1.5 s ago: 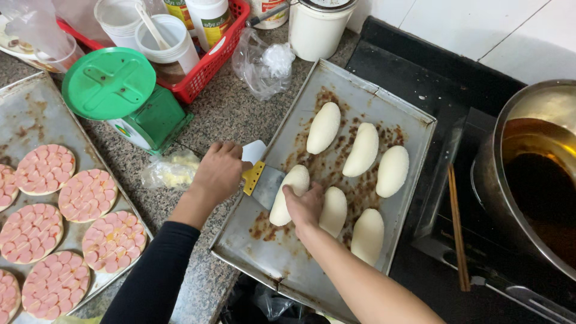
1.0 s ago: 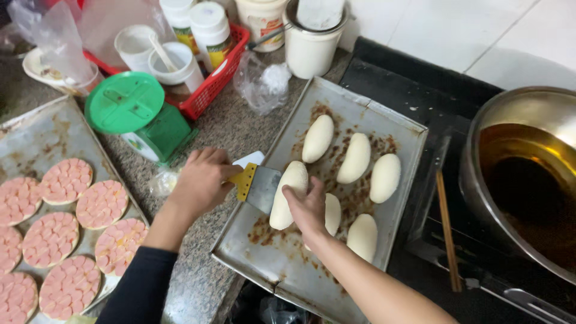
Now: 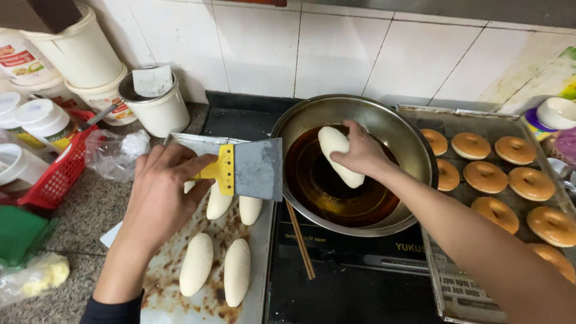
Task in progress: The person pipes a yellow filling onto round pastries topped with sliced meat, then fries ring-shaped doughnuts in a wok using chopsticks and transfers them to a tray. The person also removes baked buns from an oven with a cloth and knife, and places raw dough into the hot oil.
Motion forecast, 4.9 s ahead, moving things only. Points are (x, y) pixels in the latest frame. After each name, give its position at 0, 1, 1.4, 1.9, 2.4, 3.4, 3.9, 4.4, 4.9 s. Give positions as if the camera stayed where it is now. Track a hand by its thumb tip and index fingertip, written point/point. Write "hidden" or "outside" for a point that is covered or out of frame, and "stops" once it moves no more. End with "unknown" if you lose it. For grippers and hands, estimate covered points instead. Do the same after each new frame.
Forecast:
yellow-handled metal scraper: (239, 169) (193, 189) (136, 249) (154, 265) (165, 263) (133, 252) (206, 184) (268, 175) (278, 169)
oval raw dough piece: (340, 157) (322, 166) stops
oval raw dough piece: (196, 264) (196, 264) (196, 264) (202, 262) (206, 260) (185, 244) (313, 162) (368, 144) (358, 151)
left hand: (208, 186)/(214, 157) (162, 212)/(163, 183) (103, 255)/(111, 240) (126, 264)/(137, 256) (144, 269)/(148, 254) (102, 267)/(110, 245) (173, 202)/(175, 172) (232, 196)/(239, 164) (247, 189)/(249, 158)
right hand: (331, 156)/(347, 119) (299, 159)/(308, 127) (197, 204)/(209, 195) (198, 256)/(229, 233) (196, 260)/(228, 251) (177, 244)/(211, 217) (310, 164)/(335, 130) (361, 149)/(376, 109) (355, 157)/(362, 118)

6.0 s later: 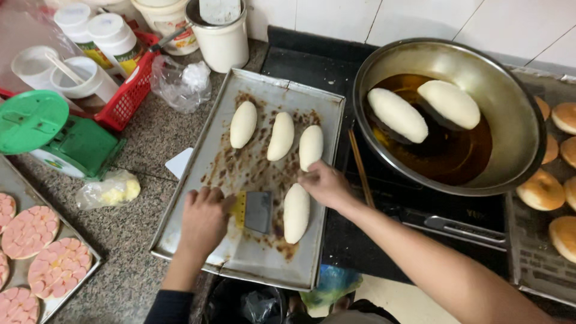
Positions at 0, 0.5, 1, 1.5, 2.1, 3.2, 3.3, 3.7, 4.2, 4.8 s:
yellow-handled metal scraper: (249, 210) (264, 210) (270, 206) (263, 204) (287, 128) (363, 150) (356, 156) (269, 200) (261, 239) (264, 245)
oval raw dough piece: (296, 212) (297, 211) (303, 214) (298, 209) (380, 126) (441, 130) (440, 131) (455, 130) stops
left hand: (229, 213)/(234, 200) (243, 210)/(249, 205) (249, 204)/(258, 197) (245, 211)/(250, 194) (254, 149)/(258, 117) (333, 174)/(334, 142) (328, 179)/(326, 148) (255, 223)/(244, 203) (249, 259)/(243, 245) (367, 305)/(368, 288)
right hand: (298, 179)/(308, 169) (284, 210)/(318, 192) (295, 211)/(327, 196) (291, 205)/(319, 189) (383, 132)/(416, 88) (431, 138)/(440, 92) (430, 139)/(441, 95) (459, 117)/(470, 107) (441, 222)/(454, 223) (437, 258)/(438, 251)

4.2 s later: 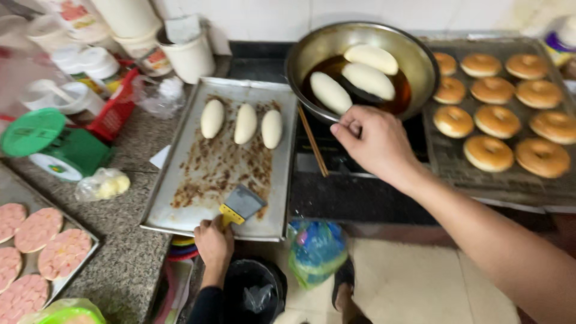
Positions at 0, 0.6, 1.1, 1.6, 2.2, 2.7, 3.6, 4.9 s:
stove control knob: (345, 169) (345, 169) (345, 169) (343, 154) (344, 158) (344, 159) (344, 159) (345, 170)
left hand: (229, 227)/(222, 216) (318, 229)/(316, 214) (354, 182)/(345, 179) (349, 153)/(332, 154) (350, 153)/(335, 157) (349, 153)/(338, 160) (350, 153)/(339, 162) (350, 205)/(340, 210)
right hand: (335, 128)/(347, 128) (378, 188)/(380, 184) (382, 182)/(385, 167) (379, 184)/(385, 166) (378, 181)/(388, 165) (378, 182)/(391, 165) (377, 182)/(391, 165) (382, 207)/(382, 208)

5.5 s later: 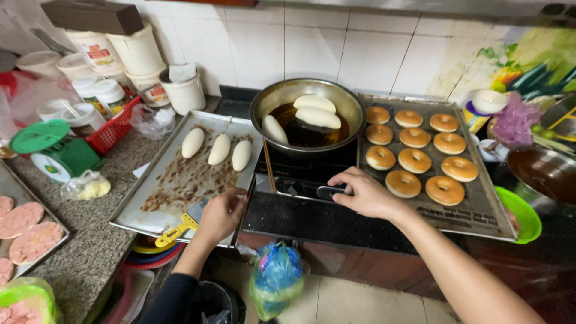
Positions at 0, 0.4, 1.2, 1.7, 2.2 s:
wooden chopstick: (268, 167) (267, 160) (230, 100) (293, 87) (257, 92)
wooden chopstick: (271, 167) (269, 160) (233, 100) (321, 94) (328, 85)
left hand: (245, 201)/(244, 193) (265, 195)/(277, 176) (229, 135)/(234, 111) (295, 100)/(295, 93) (260, 88)/(258, 88)
right hand: (333, 197)/(331, 184) (323, 155)/(320, 154) (258, 117)/(250, 105) (321, 99)/(323, 94) (334, 77)/(333, 78)

